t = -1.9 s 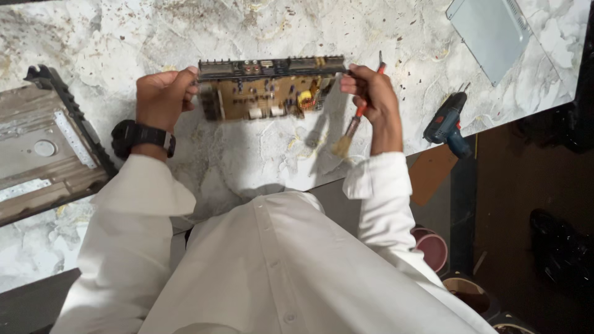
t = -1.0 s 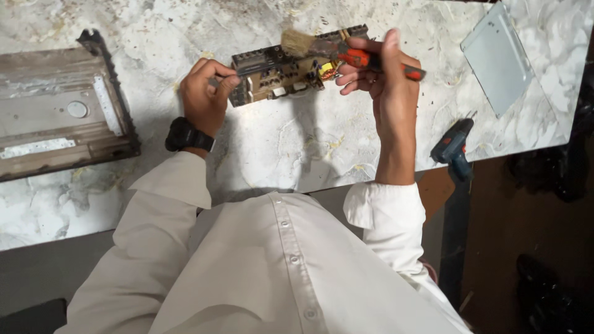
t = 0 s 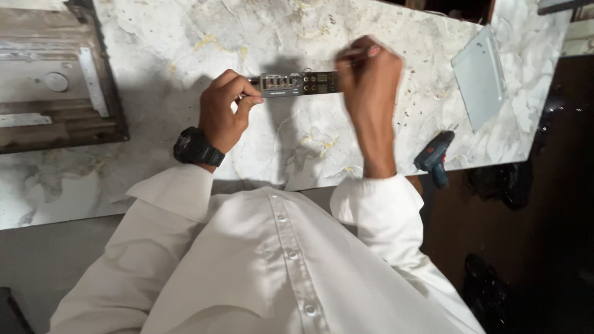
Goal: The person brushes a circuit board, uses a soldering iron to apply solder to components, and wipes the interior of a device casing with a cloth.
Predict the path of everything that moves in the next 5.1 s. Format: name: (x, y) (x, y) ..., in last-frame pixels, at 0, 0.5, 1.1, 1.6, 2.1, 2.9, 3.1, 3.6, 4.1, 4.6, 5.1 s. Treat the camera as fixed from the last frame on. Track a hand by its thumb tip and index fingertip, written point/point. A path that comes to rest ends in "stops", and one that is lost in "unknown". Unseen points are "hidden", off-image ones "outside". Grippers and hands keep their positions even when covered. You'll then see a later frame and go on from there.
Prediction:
green circuit board: (316, 83) (296, 106) (293, 103) stops
red-handled paintbrush: (353, 59) (369, 144) (355, 147) (285, 106) (315, 96) (299, 111) (346, 112) (358, 126) (373, 121) (295, 88) (271, 93)
left hand: (260, 94)/(254, 96) (248, 137)/(242, 136) (237, 138)/(237, 136) (250, 155)/(240, 139) (249, 152)/(236, 144) (252, 151)/(237, 143) (251, 152)/(235, 145) (249, 150)/(234, 142) stops
right hand: (346, 53)/(345, 51) (364, 136)/(360, 135) (353, 138)/(352, 135) (288, 102)/(288, 100) (313, 90)/(314, 88) (296, 115)/(295, 111) (339, 114)/(341, 110) (353, 124)/(354, 122) (365, 114)/(364, 112) (290, 82)/(292, 81) (264, 97)/(263, 96)

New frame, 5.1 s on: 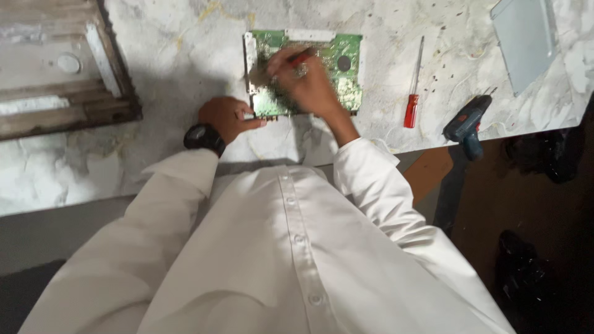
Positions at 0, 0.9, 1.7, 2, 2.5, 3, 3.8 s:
green circuit board: (304, 74) (293, 64) stops
red-handled paintbrush: (283, 65) (381, 97) (371, 102) stops
left hand: (264, 128)/(249, 116) (241, 86)/(237, 77) (181, 176)/(184, 178) unknown
right hand: (275, 70)/(274, 68) (380, 76)/(384, 91) (305, 146)/(309, 149) (254, 266)/(246, 241) outside outside outside

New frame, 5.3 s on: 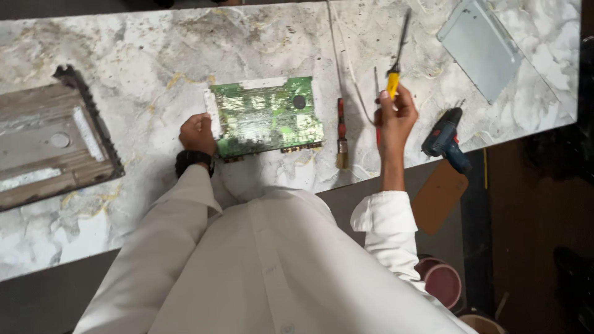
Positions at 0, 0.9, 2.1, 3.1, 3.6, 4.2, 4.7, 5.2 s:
yellow soldering iron: (394, 80) (335, 94) (228, 110) (226, 112) (227, 107) (223, 111) (223, 112) (208, 112)
left hand: (204, 115)/(203, 117) (190, 160)/(189, 156) (212, 148)/(201, 153) stops
right hand: (383, 93)/(389, 83) (354, 97)/(355, 88) (284, 118)/(285, 105) (283, 117)/(286, 106) (285, 115)/(287, 103) (281, 116)/(283, 104) (281, 117)/(283, 106) (274, 114)/(277, 102)

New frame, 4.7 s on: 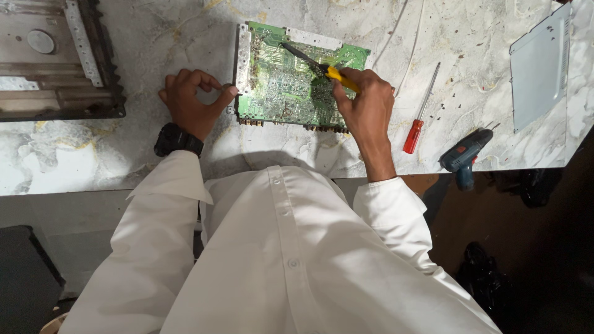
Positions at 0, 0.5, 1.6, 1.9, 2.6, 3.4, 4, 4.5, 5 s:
green circuit board: (300, 77) (300, 78) (298, 77) (298, 78) (295, 79) (293, 80) (288, 79) (294, 84) (295, 72)
yellow soldering iron: (333, 72) (329, 68) (318, 64) (323, 63) (314, 57) (309, 55) (317, 49) (344, 34) (346, 31)
left hand: (235, 92)/(217, 93) (236, 92)/(217, 92) (236, 93)/(217, 93) (237, 93)/(217, 93) (237, 93)/(217, 94) (237, 92)/(218, 95) (233, 93)/(213, 94) (231, 88)/(212, 89) (230, 81)/(211, 81)
right hand: (337, 83)/(343, 69) (333, 77)/(340, 63) (322, 74)/(328, 60) (329, 75)/(335, 60) (320, 67)/(323, 51) (317, 63)/(318, 46) (324, 64)/(328, 47) (354, 64)/(360, 38) (375, 47)/(374, 28)

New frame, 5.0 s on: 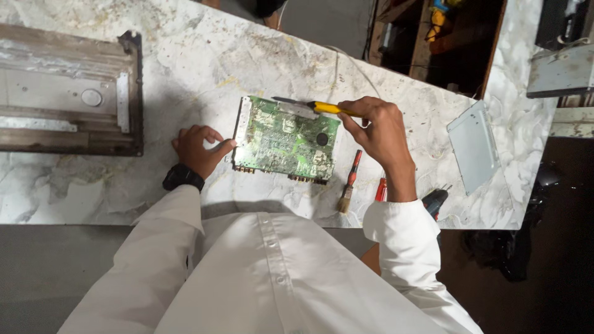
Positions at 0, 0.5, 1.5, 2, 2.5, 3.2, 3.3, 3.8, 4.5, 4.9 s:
green circuit board: (286, 139) (283, 145) (283, 145) (273, 141) (273, 141) (272, 142) (272, 142) (272, 143) (285, 148) (285, 148)
yellow soldering iron: (322, 108) (339, 125) (328, 113) (309, 129) (303, 125) (300, 125) (300, 125) (300, 125) (344, 134) (352, 159)
left hand: (233, 145)/(218, 146) (328, 133)/(330, 116) (198, 134)/(197, 127) (225, 157)/(221, 154) (227, 160)/(221, 158) (229, 160)/(222, 158) (229, 160)/(222, 158) (229, 160)/(222, 160) (199, 106)/(232, 114) (263, 124)/(279, 129)
right hand: (343, 117)/(341, 106) (338, 132)/(349, 111) (335, 116)/(333, 107) (310, 127)/(311, 124) (304, 123)/(305, 122) (303, 123)/(304, 121) (303, 123)/(304, 121) (302, 124)/(303, 121) (353, 137)/(350, 135) (358, 151)/(352, 151)

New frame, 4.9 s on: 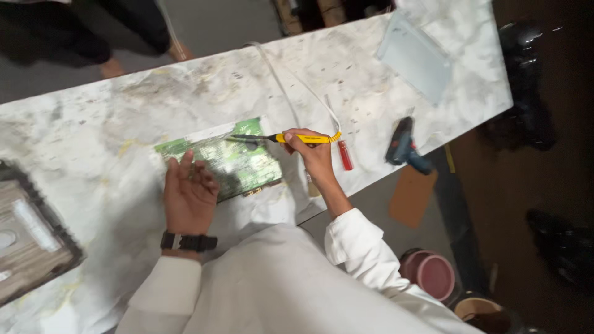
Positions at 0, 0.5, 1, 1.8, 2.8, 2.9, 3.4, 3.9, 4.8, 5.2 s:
yellow soldering iron: (282, 138) (237, 144) (249, 141) outside (303, 100) (299, 98) (262, 114) (256, 121) (233, 131) (228, 132)
yellow solder spool: hidden hidden hidden hidden outside outside outside (47, 190) (70, 179) (81, 175)
left hand: (164, 156)/(186, 150) (163, 160)/(159, 161) (153, 215)/(143, 208) (144, 215)/(136, 207) (149, 215)/(142, 209) (149, 215)/(143, 209) (120, 195)/(99, 189) (117, 169)/(86, 160) (152, 176)/(125, 161) (157, 174)/(132, 160)
right hand: (282, 128)/(279, 130) (242, 144)/(240, 140) (253, 137)/(250, 136) outside (311, 98)/(303, 96) (307, 97)/(299, 95) (270, 110)/(262, 107) (263, 117)/(256, 114) (237, 127)/(236, 125) (232, 128)/(231, 127)

